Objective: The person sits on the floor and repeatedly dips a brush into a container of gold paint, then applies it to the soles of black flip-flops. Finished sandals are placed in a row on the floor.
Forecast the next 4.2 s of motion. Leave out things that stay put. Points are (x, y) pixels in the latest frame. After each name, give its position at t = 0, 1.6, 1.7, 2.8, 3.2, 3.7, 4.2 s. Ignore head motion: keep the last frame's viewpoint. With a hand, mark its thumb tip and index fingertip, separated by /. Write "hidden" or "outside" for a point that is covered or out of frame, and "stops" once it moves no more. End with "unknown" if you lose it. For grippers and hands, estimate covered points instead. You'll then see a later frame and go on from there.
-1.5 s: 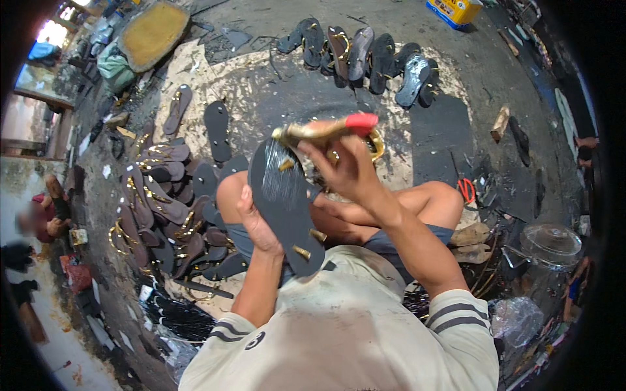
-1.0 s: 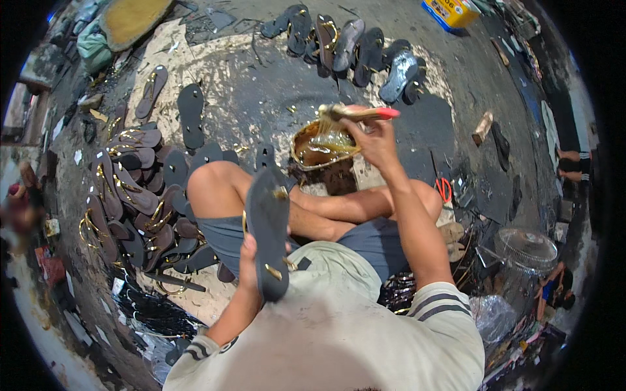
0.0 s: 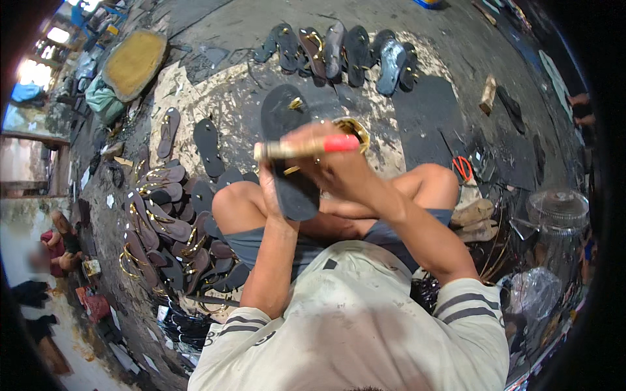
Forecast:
wooden brush with red-tipped handle: (306, 148) (335, 141) (336, 136) (284, 151) (293, 147) (334, 143) (379, 107)
black-soled flip-flop with gold straps: (291, 152) (372, 63) stops
black-soled flip-flop with gold straps: (208, 148) (203, 206) (212, 213) (274, 221) (270, 209) (302, 251) (259, 180)
left hand: (255, 149)/(287, 132) (207, 230)/(179, 196) (214, 244)/(187, 211) (238, 215)/(266, 185) (228, 207)/(261, 174) (266, 245)/(306, 232) (231, 188)/(265, 172)
right hand: (296, 174)/(291, 159) (337, 145)/(336, 136) (337, 143)/(336, 134) (272, 170)/(269, 151) (276, 174)/(273, 153) (338, 154)/(341, 146) (365, 121)/(369, 117)

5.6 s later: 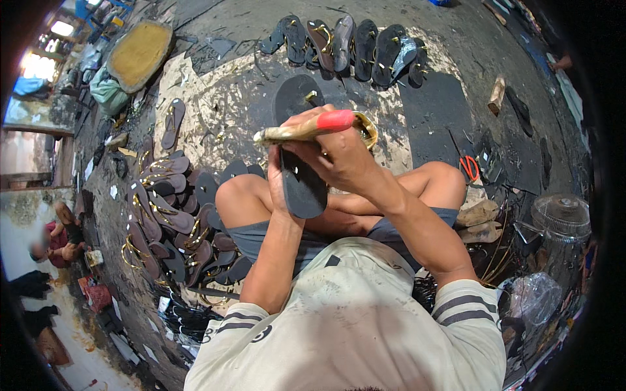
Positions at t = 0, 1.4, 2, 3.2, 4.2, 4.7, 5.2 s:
wooden brush with red-tipped handle: (304, 128) (394, 106) (391, 123) (333, 120) (334, 129) (304, 188) (388, 160)
black-soled flip-flop with gold straps: (300, 147) (298, 50) stops
black-soled flip-flop with gold straps: hidden (150, 221) (234, 205) (300, 216) (281, 149) (268, 137) (322, 133)
left hand: (262, 148)/(287, 131) (140, 206)/(132, 203) (249, 210)/(217, 184) (258, 199)/(301, 176) (247, 148)/(282, 125) (252, 147)/(280, 132) (300, 117)/(326, 113)
right hand: (295, 158)/(287, 144) (380, 118)/(378, 118) (388, 127)/(390, 121) (320, 138)/(318, 127) (310, 146)/(309, 130) (293, 213)/(282, 196) (361, 181)/(360, 162)

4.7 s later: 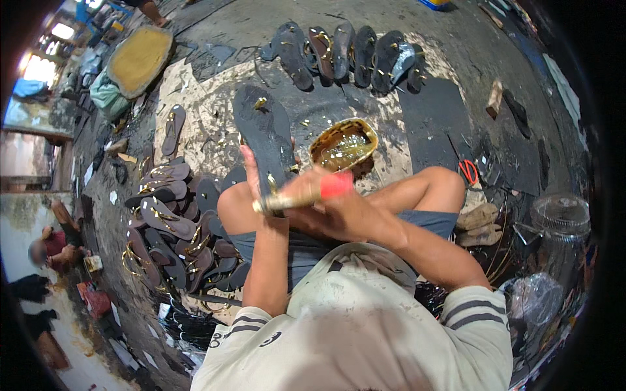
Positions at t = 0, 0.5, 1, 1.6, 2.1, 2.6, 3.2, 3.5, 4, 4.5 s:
wooden brush with red-tipped handle: (303, 194) (384, 163) (456, 124) (346, 136) (453, 92) (350, 112) (325, 131) (338, 126) (389, 118) (332, 134)
black-soled flip-flop with gold straps: (265, 145) (318, 138) (336, 56) stops
black-soled flip-flop with gold straps: (142, 259) (142, 259) (142, 259) (223, 225) (217, 218) (275, 213) (291, 209) (303, 222) (293, 218) (289, 143)
left hand: (250, 155)/(278, 139) (296, 123)/(322, 119) (168, 141)/(154, 138) (207, 229)/(202, 222) (230, 213)/(215, 188) (234, 211)/(267, 181) (245, 204)/(289, 180) (258, 215)/(308, 196) (268, 221)/(300, 209) (257, 147)/(285, 128)
right hand: (293, 218)/(281, 202) (359, 184)/(357, 166) (444, 130)/(440, 132) (351, 147)/(349, 134) (436, 93)/(429, 102) (323, 124)/(314, 123) (303, 183)/(295, 162) (330, 144)/(338, 134) (380, 129)/(381, 126) (311, 159)/(310, 142)

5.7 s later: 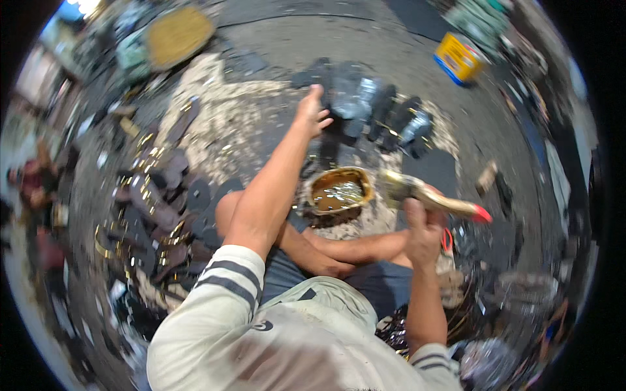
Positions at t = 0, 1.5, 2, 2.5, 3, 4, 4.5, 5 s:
wooden brush with red-tipped handle: (435, 199) (431, 180) (329, 174) (342, 174) (390, 170) (326, 210) (370, 236) (456, 209)
black-soled flip-flop with gold straps: hidden (231, 229) (295, 239) (294, 249) (275, 251) (296, 169) (331, 182) (401, 115)
left hand: (321, 82)/(315, 92) (245, 228)/(215, 191) (259, 213)/(289, 202) (263, 221)/(303, 210) (245, 253)/(286, 245) (267, 166)/(305, 166) (314, 163)/(343, 176) (319, 114)/(314, 103)
right hand: (412, 200)/(418, 188) (418, 187)/(422, 183) (307, 187)/(306, 175) (324, 191)/(327, 180) (371, 180)/(372, 175) (308, 220)/(307, 205) (345, 247)/(344, 237) (444, 209)/(439, 208)

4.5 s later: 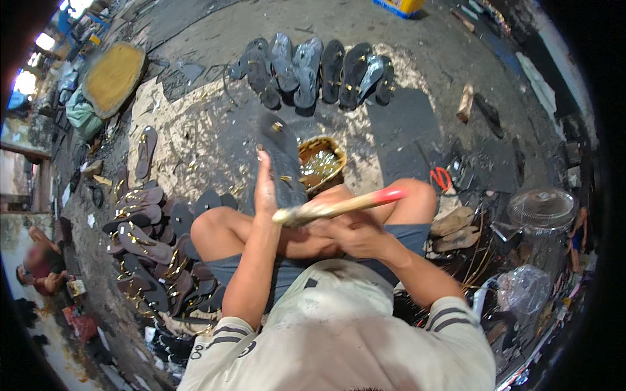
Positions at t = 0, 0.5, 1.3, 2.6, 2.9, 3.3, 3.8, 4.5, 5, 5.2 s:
wooden brush with red-tipped handle: (337, 207) (428, 140) (319, 133) (285, 204) (286, 186) (297, 143) (355, 131) (288, 214) (277, 182) (333, 158)
black-soled flip-flop with gold straps: (283, 164) (335, 64) stops
black-soled flip-flop with gold straps: (145, 243) (145, 243) (205, 250) (258, 229) (263, 233) (278, 246) (262, 249) (237, 173) (246, 173) (261, 151)
left hand: (258, 153)/(294, 152) (244, 102)/(238, 93) (200, 258)/(192, 256) (220, 206)/(272, 187) (225, 215)/(265, 183) (227, 228)/(272, 200) (233, 259)/(274, 236) (212, 172)/(247, 152) (224, 163)/(258, 151) (238, 136)/(261, 132)
right hand: (315, 229)/(310, 219) (414, 145)/(409, 145) (310, 143)/(311, 136) (271, 229)/(264, 215) (271, 205)/(268, 183) (295, 158)/(299, 151) (346, 145)/(352, 141) (274, 224)/(266, 210) (268, 202)/(261, 189) (307, 178)/(303, 173)

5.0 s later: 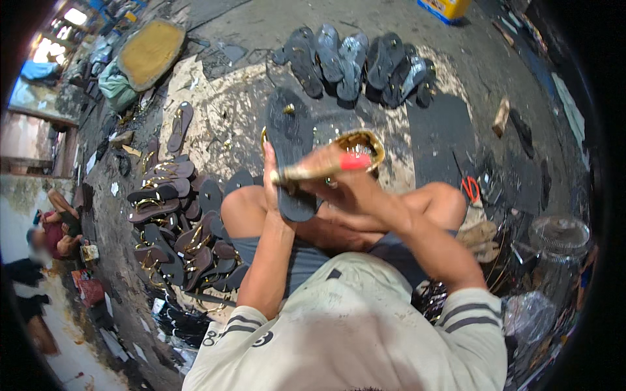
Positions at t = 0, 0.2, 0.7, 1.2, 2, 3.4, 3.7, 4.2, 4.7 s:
wooden brush with red-tipped handle: (322, 167) (377, 151) (439, 136) (367, 137) (442, 102) (342, 153) (400, 148) (332, 162) (310, 190)
black-soled flip-flop with gold straps: (291, 153) (304, 137) (274, 64) stops
black-soled flip-flop with gold straps: (152, 256) (152, 256) (152, 256) (157, 250) (233, 216) (292, 262) (279, 225) (281, 161) (299, 164)
left hand: (268, 142)/(305, 134) (281, 119)/(305, 118) (200, 119)/(195, 115) (138, 244)/(143, 241) (217, 215)/(227, 190) (245, 256)/(290, 231) (248, 230)/(287, 212) (245, 160)/(279, 141) (263, 151)/(295, 137)
right hand: (311, 185)/(305, 171) (350, 167)/(346, 162) (425, 140)/(421, 145) (364, 146)/(367, 141) (417, 102)/(411, 102) (345, 156)/(349, 149) (400, 150)/(405, 142) (311, 188)/(310, 173) (301, 203)/(295, 193)

